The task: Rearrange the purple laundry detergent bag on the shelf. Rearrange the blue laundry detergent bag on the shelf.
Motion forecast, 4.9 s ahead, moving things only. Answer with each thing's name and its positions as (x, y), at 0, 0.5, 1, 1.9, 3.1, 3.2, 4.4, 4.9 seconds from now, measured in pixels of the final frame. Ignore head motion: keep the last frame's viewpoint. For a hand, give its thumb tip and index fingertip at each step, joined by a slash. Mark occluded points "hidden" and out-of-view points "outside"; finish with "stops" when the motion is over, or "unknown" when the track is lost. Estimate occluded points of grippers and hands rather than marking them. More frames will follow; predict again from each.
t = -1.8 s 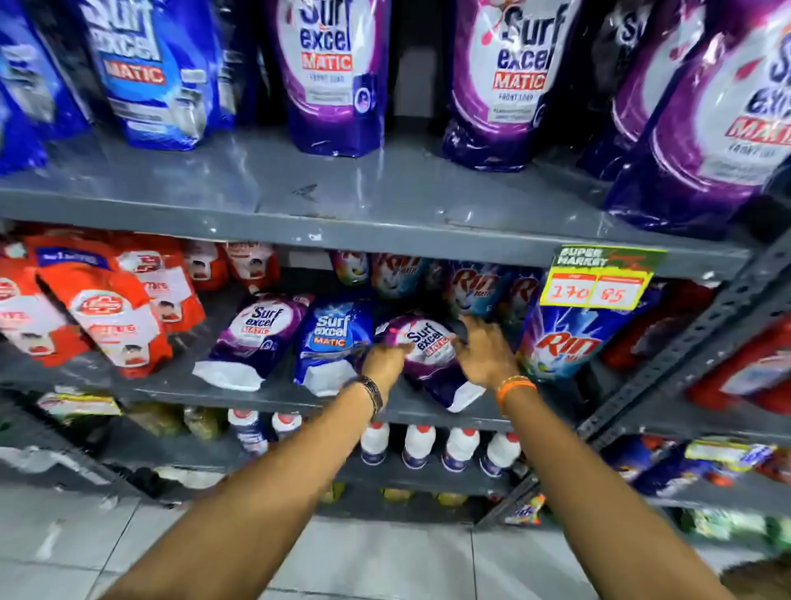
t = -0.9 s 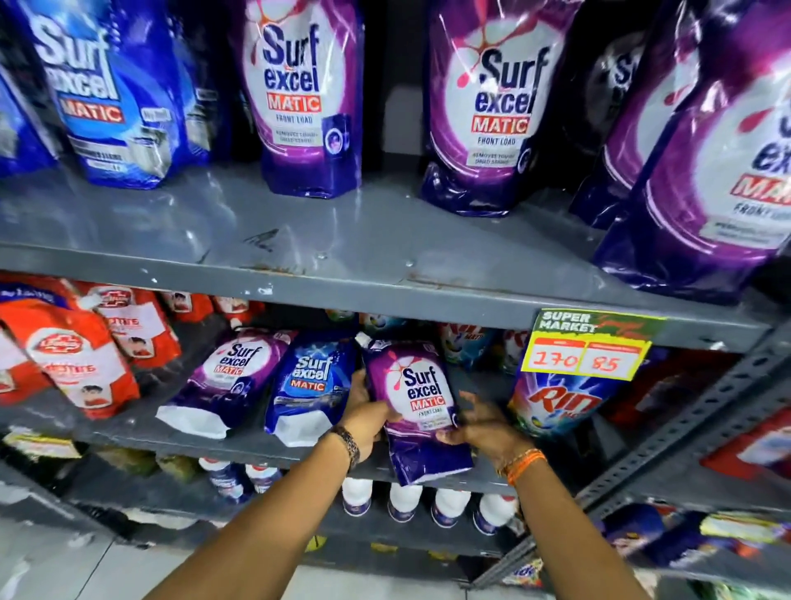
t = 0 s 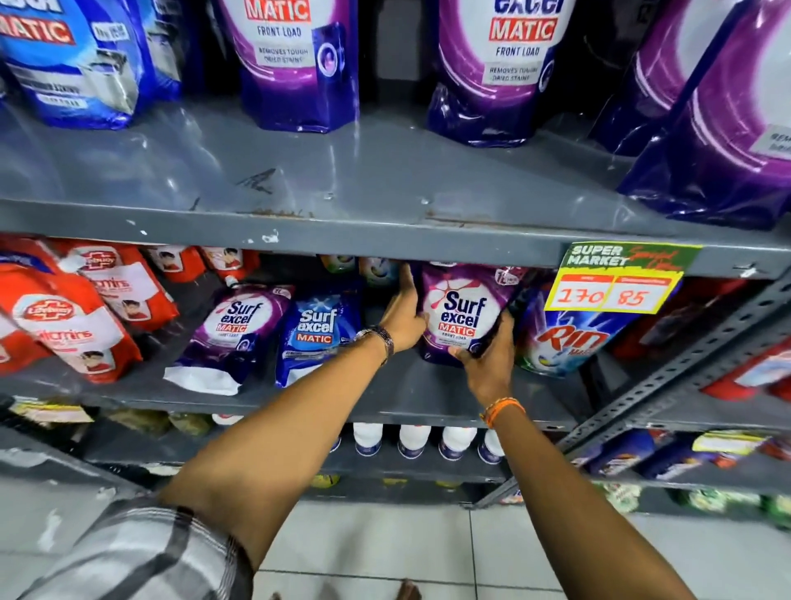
blue Surf Excel detergent pouch: (314, 336) (314, 336) (323, 344) (329, 296) stops
purple Surf Excel detergent pouch: (230, 334) (230, 334) (230, 334) (230, 334) (243, 342) (235, 339) (204, 299) (204, 300)
left hand: (426, 316)/(402, 264) (290, 343)/(271, 353) (316, 361)/(315, 348) (317, 322)/(284, 269) (214, 361)/(210, 334) (207, 363)/(200, 325) (186, 343)/(147, 286) (332, 362)/(320, 333)
right hand: (451, 354)/(492, 311) (364, 344)/(386, 341) (348, 355)/(348, 336) (378, 292)/(374, 278) (262, 347)/(271, 338) (246, 346)/(270, 328) (243, 327)/(258, 291) (428, 380)/(437, 350)

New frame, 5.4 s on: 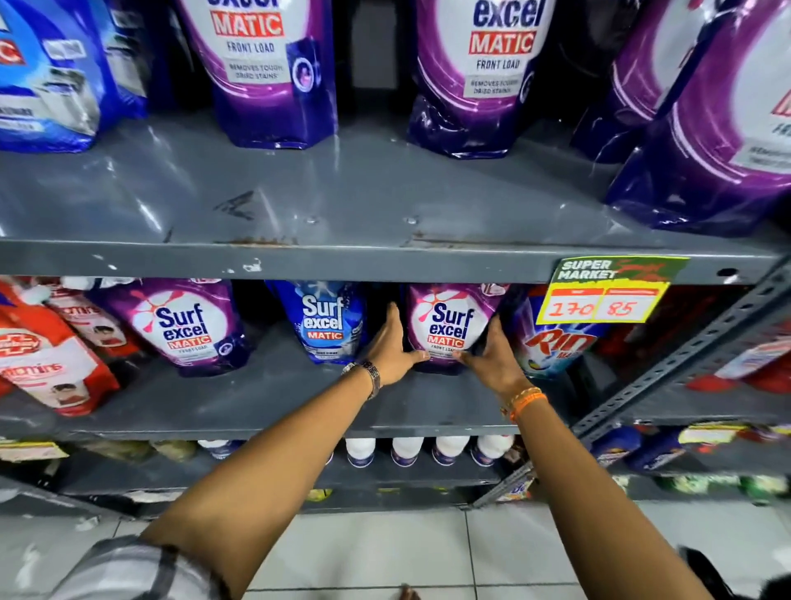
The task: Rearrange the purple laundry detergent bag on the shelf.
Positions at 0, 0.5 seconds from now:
purple Surf Excel detergent pouch: (449, 323) (398, 353)
left hand: (430, 355)/(389, 303) (378, 391)/(338, 331)
right hand: (455, 362)/(478, 313) (417, 387)/(418, 345)

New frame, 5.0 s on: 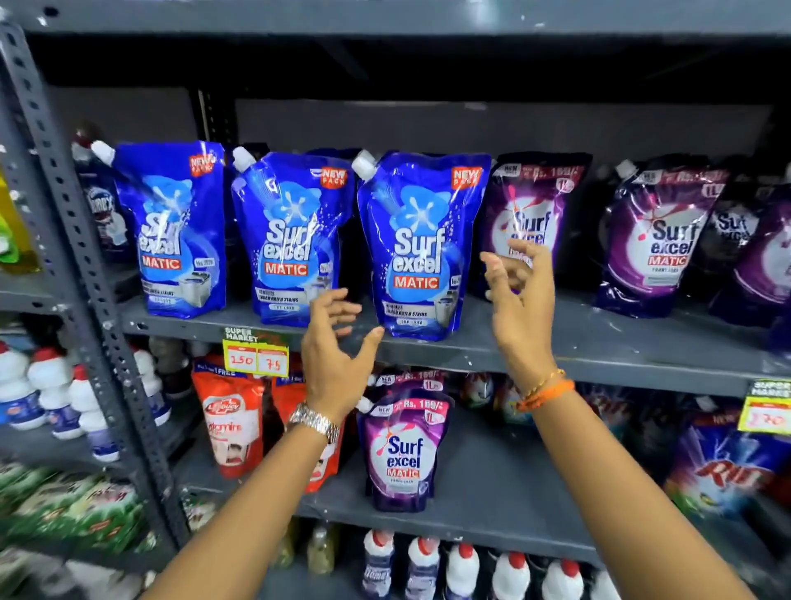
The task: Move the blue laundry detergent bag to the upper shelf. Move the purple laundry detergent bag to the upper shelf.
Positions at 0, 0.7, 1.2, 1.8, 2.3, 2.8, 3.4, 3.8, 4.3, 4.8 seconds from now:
purple Surf Excel detergent pouch: (403, 450) (404, 449) (412, 474) (524, 372) (573, 255) (563, 252) stops
purple Surf Excel detergent pouch: (408, 382) (408, 382) (408, 382) (408, 382) (408, 382) (408, 382) (408, 382) (408, 382) (409, 430) (484, 502)
left hand: (384, 330)/(349, 295) (410, 501)/(361, 448) (423, 524)/(378, 468) (541, 470)/(481, 375) (573, 330)/(527, 268) (563, 321)/(512, 272) (443, 468)/(425, 423) (417, 484)/(384, 443) (411, 476)/(378, 437) (495, 575)/(449, 519)
right hand: (494, 257)/(506, 246) (436, 442)/(436, 428) (460, 450)/(452, 461) (608, 321)/(593, 337) (649, 216)/(643, 233) (633, 214)/(620, 223) (586, 399)/(586, 398) (437, 422)/(448, 405) (439, 428)/(438, 425) (528, 490)/(518, 481)

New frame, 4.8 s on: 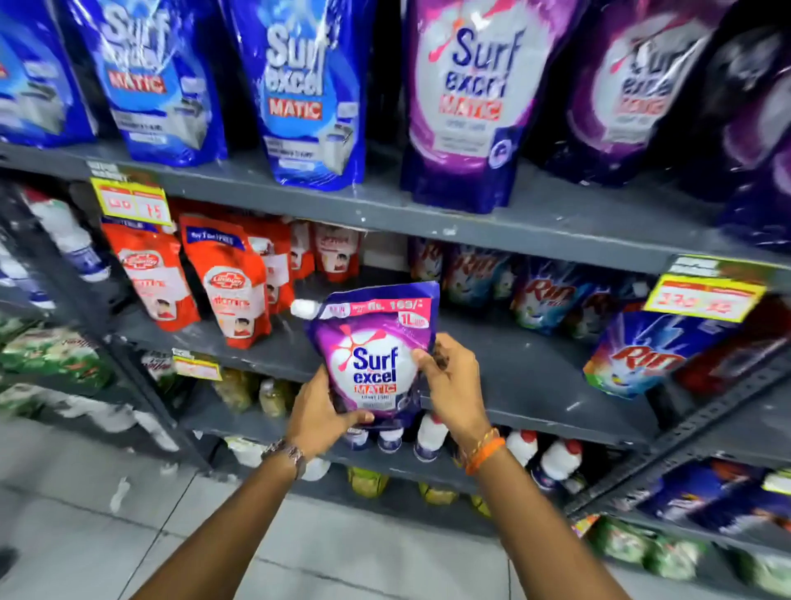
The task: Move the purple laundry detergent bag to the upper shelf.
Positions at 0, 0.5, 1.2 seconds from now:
purple Surf Excel detergent pouch: (374, 359) (617, 208) (676, 97)
left hand: (377, 419)/(348, 372) (593, 326)/(557, 240) (642, 190)/(602, 124)
right hand: (417, 351)/(411, 343) (740, 172)/(705, 197) (787, 60)/(770, 64)

